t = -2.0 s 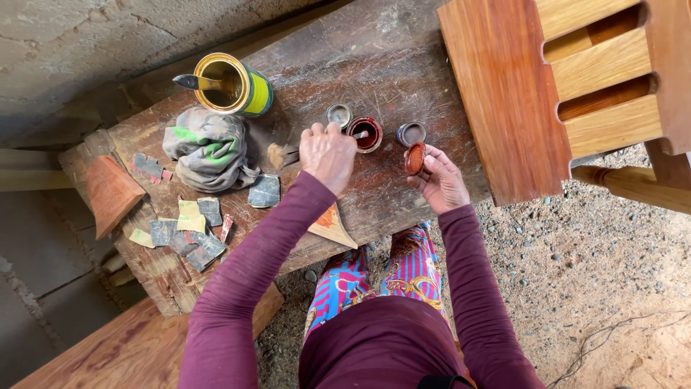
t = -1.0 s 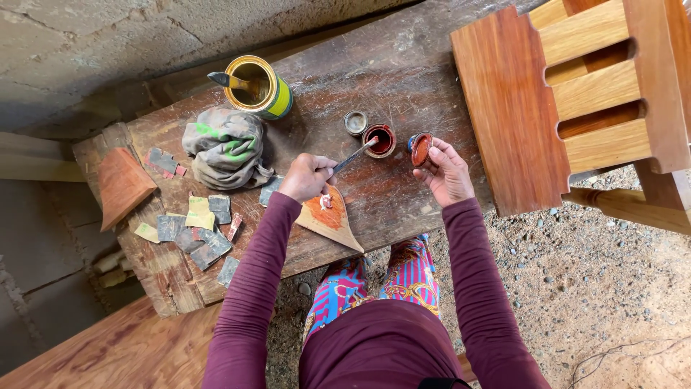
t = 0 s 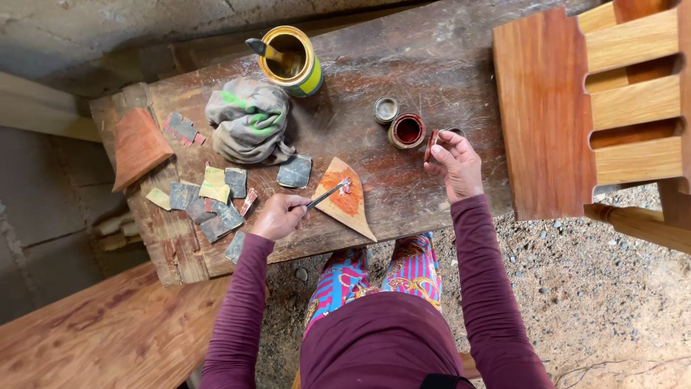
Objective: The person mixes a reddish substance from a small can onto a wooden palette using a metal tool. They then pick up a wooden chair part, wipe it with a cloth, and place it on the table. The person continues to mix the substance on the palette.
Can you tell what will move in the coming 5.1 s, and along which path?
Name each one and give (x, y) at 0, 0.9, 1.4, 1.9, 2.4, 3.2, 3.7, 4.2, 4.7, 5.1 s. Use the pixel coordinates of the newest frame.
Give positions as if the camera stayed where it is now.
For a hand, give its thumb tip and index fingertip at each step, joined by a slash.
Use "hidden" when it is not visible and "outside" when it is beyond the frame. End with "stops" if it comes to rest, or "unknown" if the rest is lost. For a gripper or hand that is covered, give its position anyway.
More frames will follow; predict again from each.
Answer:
thin metal mixing tool: (306, 206) (310, 220) (309, 216) (305, 214) (317, 198) (367, 133) (360, 136) (356, 152) (361, 155) (362, 156)
small round can lid: (431, 147) (431, 144) (432, 146) (433, 145) (440, 148) (443, 155) (444, 154) (440, 148) stops
left hand: (306, 209)/(314, 203) (311, 228)/(317, 214) (316, 224)/(316, 215) (300, 225)/(304, 210) (310, 201)/(322, 191) (389, 139)/(385, 142) (376, 136)/(373, 140) (347, 150)/(361, 145) (360, 159)/(367, 151) (361, 162)/(367, 153)
right hand: (436, 148)/(441, 134) (425, 151)/(439, 135) (421, 154)/(441, 134) (424, 153)/(443, 135) (436, 158)/(451, 142) (437, 163)/(453, 147) (437, 162)/(454, 145) (432, 159)/(448, 141) stops

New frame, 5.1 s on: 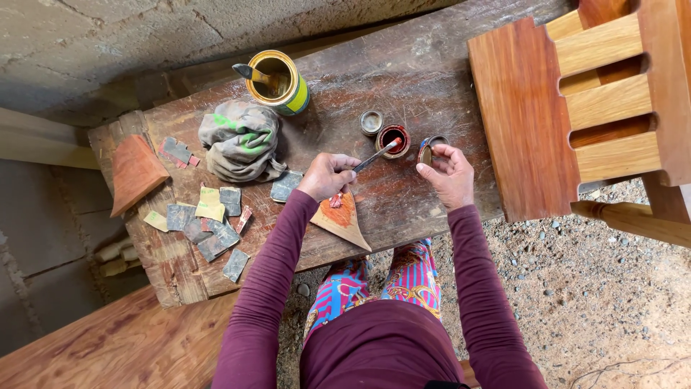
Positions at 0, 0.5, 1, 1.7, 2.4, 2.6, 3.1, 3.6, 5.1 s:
thin metal mixing tool: (354, 169) (317, 204) (299, 222) (305, 222) (308, 214) (311, 211) (312, 211) (314, 210) (296, 214)
small round can lid: (426, 157) (397, 141) (390, 137) (391, 137) (393, 131) (392, 132) (394, 131) (394, 131) (392, 142)
left hand: (353, 175)/(359, 166) (314, 211)/(324, 201) (296, 230)/(304, 219) (311, 227)/(311, 220) (318, 220)/(315, 218) (320, 219)/(317, 217) (324, 213)/(322, 213) (327, 211)/(324, 212) (308, 219)/(305, 213)
right hand: (420, 166)/(434, 147) (392, 155)/(400, 127) (391, 153)/(392, 129) (391, 153)/(392, 128) (391, 149)/(395, 128) (391, 151)/(396, 127) (396, 154)/(398, 129) (396, 150)/(398, 128) (357, 240)/(364, 226)

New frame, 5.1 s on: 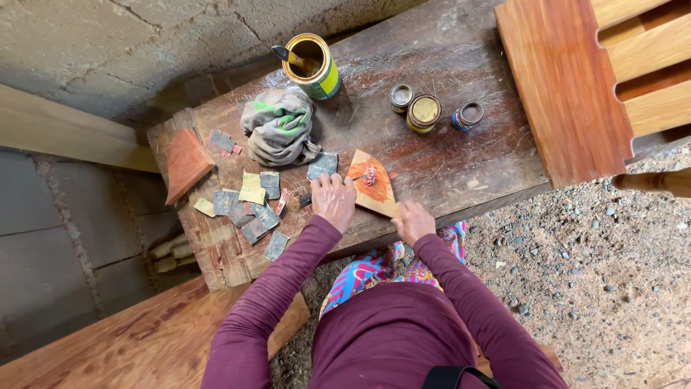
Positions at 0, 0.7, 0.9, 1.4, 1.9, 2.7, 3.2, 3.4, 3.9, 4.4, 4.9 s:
thin metal mixing tool: (334, 189) (354, 188) (352, 186) (351, 185) (347, 189) (343, 191) (346, 194) (349, 191) (353, 192) (348, 191) (347, 196)
orange-stained wooden palette: (373, 185) (394, 185) stops
left hand: (344, 193)/(342, 188) (368, 199)/(365, 197) (365, 198)/(362, 195) (360, 195)/(357, 193) (359, 198)/(356, 197) (352, 200)/(349, 199) (355, 201)/(353, 199) (358, 195)/(355, 192) (363, 193)/(358, 190) (360, 197)/(356, 193) (354, 203)/(357, 194)
right hand: (393, 221)/(399, 207) (437, 191)/(428, 177) (436, 196)/(428, 181) (436, 195)/(429, 180) (434, 195)/(428, 180) (433, 192)/(426, 181) (433, 192)/(427, 181) (433, 192)/(426, 181) (432, 193)/(430, 188) stops

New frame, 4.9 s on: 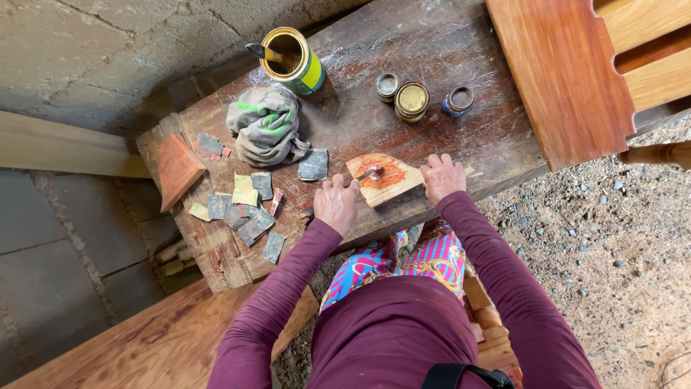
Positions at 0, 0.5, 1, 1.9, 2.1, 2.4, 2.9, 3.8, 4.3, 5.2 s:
thin metal mixing tool: (340, 191) (334, 198) (339, 204) (338, 204) (343, 210) (350, 209) (350, 207) (347, 202) (335, 199) (334, 200)
left hand: (348, 198)/(350, 188) (341, 217)/(347, 194) (341, 217)/(350, 199) (340, 218)/(350, 190) (343, 219)/(355, 197) (345, 219)/(354, 200) (347, 220)/(356, 197) (345, 207)/(355, 194) (340, 210)/(350, 191) (340, 209)/(345, 190)

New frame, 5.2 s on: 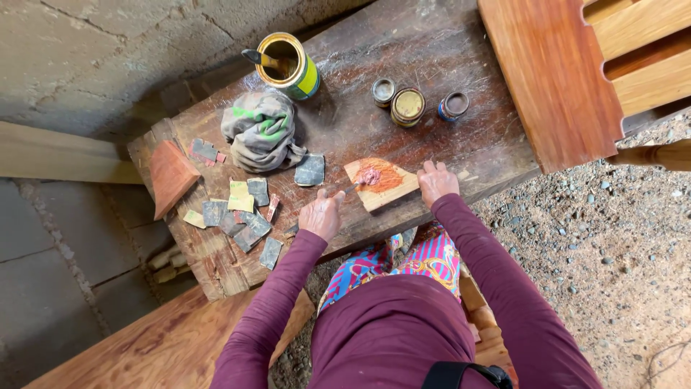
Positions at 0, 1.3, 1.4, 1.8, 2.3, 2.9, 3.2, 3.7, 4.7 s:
left hand: (335, 212)/(341, 193) (340, 209)/(346, 189) (340, 211)/(346, 190) (337, 209)/(344, 187) (341, 211)/(348, 188) (347, 206)/(348, 189) (346, 203)/(352, 181) stops

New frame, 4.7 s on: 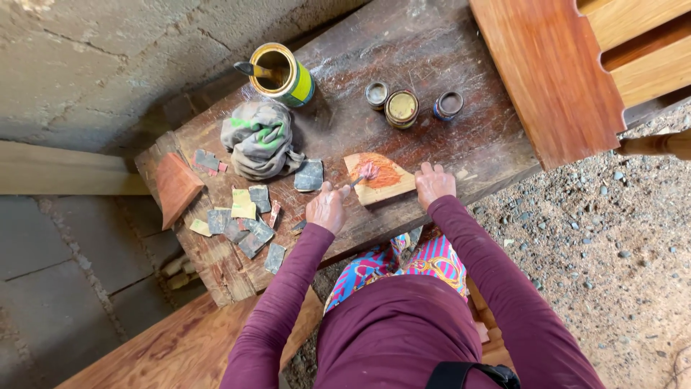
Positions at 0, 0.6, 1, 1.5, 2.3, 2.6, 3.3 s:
thin metal mixing tool: (334, 198) (334, 197) (351, 203) stops
left hand: (341, 203)/(348, 186) (340, 207)/(347, 185) (346, 217)/(358, 198) (351, 217)/(354, 200) (351, 213)/(356, 195) (347, 210)/(351, 195) (351, 212)/(354, 201)

